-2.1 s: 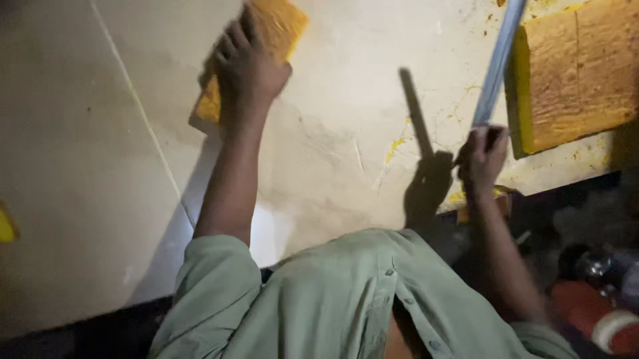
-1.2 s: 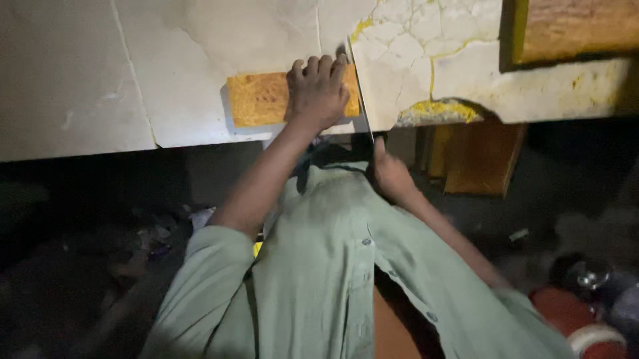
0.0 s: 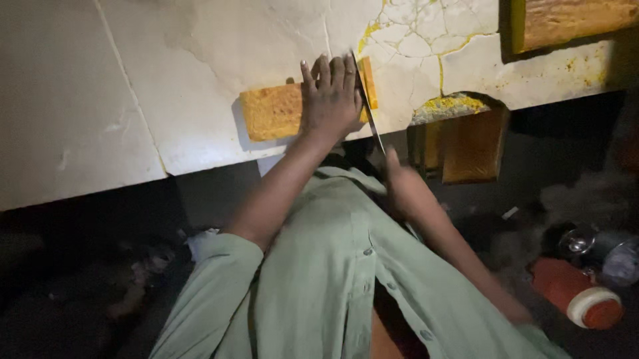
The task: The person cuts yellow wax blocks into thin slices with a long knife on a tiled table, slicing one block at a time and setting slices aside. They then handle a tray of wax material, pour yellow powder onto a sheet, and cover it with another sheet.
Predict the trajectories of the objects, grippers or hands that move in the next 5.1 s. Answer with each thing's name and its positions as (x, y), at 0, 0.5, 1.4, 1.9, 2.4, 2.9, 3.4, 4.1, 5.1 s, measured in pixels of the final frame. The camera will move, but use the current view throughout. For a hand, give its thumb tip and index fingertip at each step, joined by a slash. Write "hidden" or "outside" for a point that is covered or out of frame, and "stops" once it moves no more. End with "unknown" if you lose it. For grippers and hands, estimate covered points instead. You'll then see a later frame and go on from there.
long knife: (368, 105) (347, 43) (365, 123) (348, 88) (333, 47) (339, 72) (347, 109) (337, 102) (319, 80)
left hand: (358, 96)/(346, 56) (353, 86)/(342, 49) (347, 97)/(336, 60) (342, 95)/(333, 59) (338, 88)/(327, 57) (338, 93)/(323, 56) (335, 97)/(320, 63) (329, 96)/(315, 62) (319, 96)/(304, 62)
right hand: (387, 177)/(389, 142) (360, 125)/(368, 98) (383, 195)/(386, 167) (360, 174)/(375, 132) (344, 131)/(355, 97) (356, 150)/(363, 122) (367, 188)/(373, 150) (353, 166)/(360, 135) (330, 166)/(344, 130)

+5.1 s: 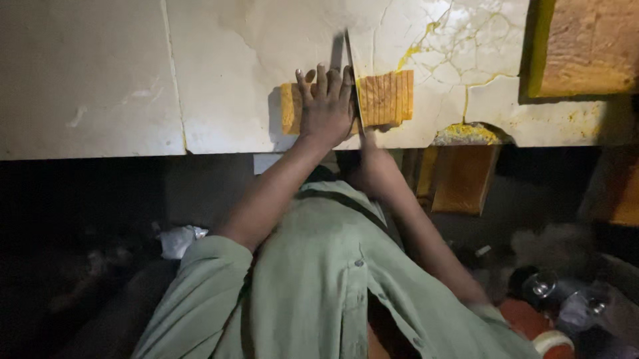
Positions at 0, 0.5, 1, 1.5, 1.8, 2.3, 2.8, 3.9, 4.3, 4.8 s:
long knife: (355, 88) (349, 59) (347, 88) (348, 122) (336, 52) (338, 84) (343, 128) (320, 55) (330, 114) (331, 129)
left hand: (350, 103)/(344, 69) (347, 101)/(338, 69) (343, 102)/(335, 66) (340, 105)/(332, 69) (331, 96)/(327, 68) (334, 99)/(325, 63) (333, 101)/(323, 68) (322, 100)/(312, 67) (324, 105)/(315, 69) (316, 104)/(309, 70)
right hand: (350, 172)/(369, 139) (348, 142)/(362, 108) (351, 166)/(364, 144) (340, 206)/(361, 162) (337, 136)/(348, 100) (335, 163)/(359, 130) (349, 199)/(357, 174) (325, 138)/(334, 103) (341, 188)/(346, 152) (339, 201)/(344, 171)

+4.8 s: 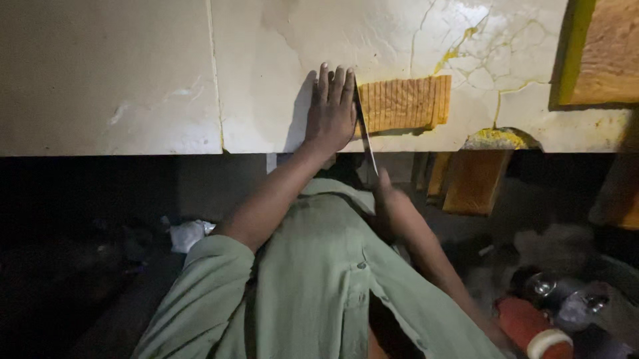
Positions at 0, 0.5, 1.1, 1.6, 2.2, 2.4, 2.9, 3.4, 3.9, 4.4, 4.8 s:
long knife: (364, 130) (349, 56) (348, 57) (347, 94) (345, 114) (340, 66) (341, 114) (347, 137) (352, 60) (465, 61) (394, 10)
yellow block with orange-brown top: (383, 106) (384, 107) (385, 108) (384, 108) (379, 108) (381, 110) (376, 109) (375, 108) (386, 112) (393, 106) (325, 53)
left hand: (352, 105)/(348, 71) (348, 99)/(343, 64) (345, 100)/(340, 63) (345, 103)/(338, 67) (339, 107)/(333, 72) (338, 102)/(335, 66) (337, 107)/(329, 70) (333, 107)/(329, 73) (303, 103)/(302, 82) (325, 138)/(313, 116) (281, 86)/(262, 58)
right hand: (370, 202)/(375, 172) (351, 142)/(365, 106) (348, 140)/(362, 102) (356, 170)/(364, 148) (338, 198)/(362, 152) (338, 147)/(351, 112) (335, 186)/(356, 154) (338, 216)/(363, 178) (357, 149)/(370, 127) (458, 131)/(465, 122) (400, 83)/(408, 75)

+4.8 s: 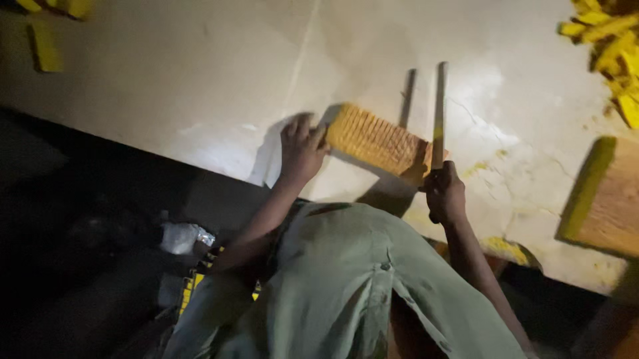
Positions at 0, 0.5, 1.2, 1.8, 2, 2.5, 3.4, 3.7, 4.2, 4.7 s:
long knife: (439, 120) outside (405, 161) outside outside outside (487, 192) (455, 201) (457, 175) (438, 202)
yellow block with orange-brown top: (381, 145) outside outside outside stops
yellow block with orange-brown top: (609, 195) (609, 195) (609, 195) (609, 195) (609, 195) (609, 195) (419, 191) (430, 195) (408, 193) (410, 193)
left hand: (328, 148)/(321, 122) (288, 106)/(281, 83) (280, 99)/(266, 72) (418, 220)/(426, 193) (447, 234)/(465, 213) (597, 152)/(624, 132) (401, 206)/(412, 165) (446, 224)/(472, 178) (445, 206)/(459, 179) (443, 210)/(457, 180)
right hand: (428, 177)/(437, 173) (306, 31)/(308, 9) (392, 234)/(412, 223) outside outside outside (463, 238)/(465, 231) (434, 256)/(446, 246) (440, 224)/(449, 214) (416, 257)/(430, 245)

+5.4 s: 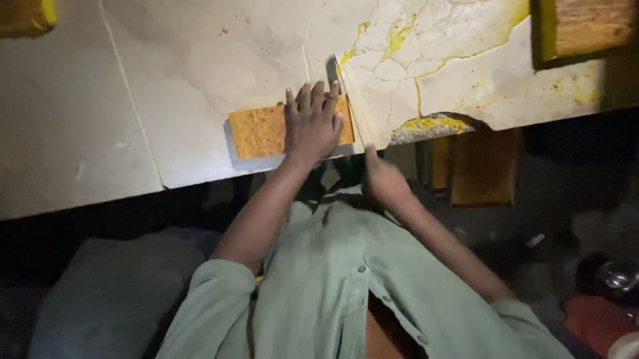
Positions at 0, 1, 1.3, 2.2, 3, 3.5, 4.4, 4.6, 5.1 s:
long knife: (355, 108) (344, 102) (350, 113) (331, 69) (327, 82) (327, 74) (329, 119) (332, 123) (339, 148)
yellow block with orange-brown top: (292, 127) (298, 127) (299, 128) (299, 124) (303, 123) stops
left hand: (338, 118)/(333, 84) (341, 116)/(330, 81) (341, 114)/(329, 79) (331, 114)/(321, 77) (331, 113)/(319, 79) (326, 111)/(314, 78) (319, 116)/(309, 82) stops
right hand: (369, 177)/(374, 152) (357, 170)/(366, 139) (363, 183)/(369, 152) (339, 148)/(348, 122) (337, 169)/(350, 139) (339, 152)/(350, 121) (335, 186)/(346, 157) (348, 193)/(351, 158) (350, 214)/(355, 177)

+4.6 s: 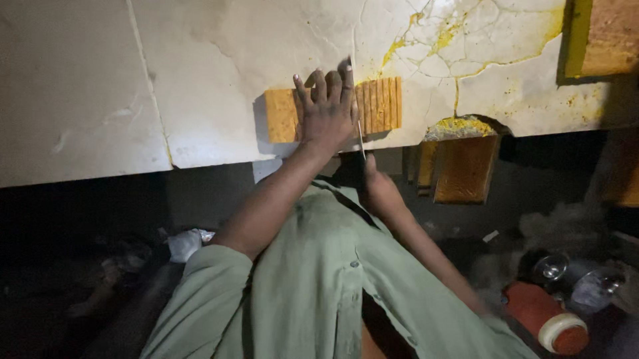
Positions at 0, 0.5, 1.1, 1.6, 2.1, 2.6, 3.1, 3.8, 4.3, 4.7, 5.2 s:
long knife: (358, 115) (366, 141) (358, 134) (339, 62) (341, 73) (341, 109) (349, 140) (341, 133) (335, 123) (323, 72) (323, 117)
left hand: (352, 107)/(345, 69) (350, 107)/(343, 69) (343, 109)/(335, 72) (337, 107)/(331, 71) (338, 103)/(327, 67) (336, 109)/(326, 70) (332, 109)/(322, 70) (328, 107)/(318, 70) (322, 106)/(313, 67) (318, 98)/(307, 62) (313, 103)/(302, 66)
right hand: (367, 187)/(376, 152) (371, 209)/(380, 172) (356, 204)/(371, 174) (341, 152)/(356, 115) (342, 155)/(359, 118) (343, 184)/(358, 154) (345, 218)/(359, 176) (341, 204)/(355, 181) (337, 199)/(349, 155) (328, 147)/(341, 108) (340, 190)/(341, 157)

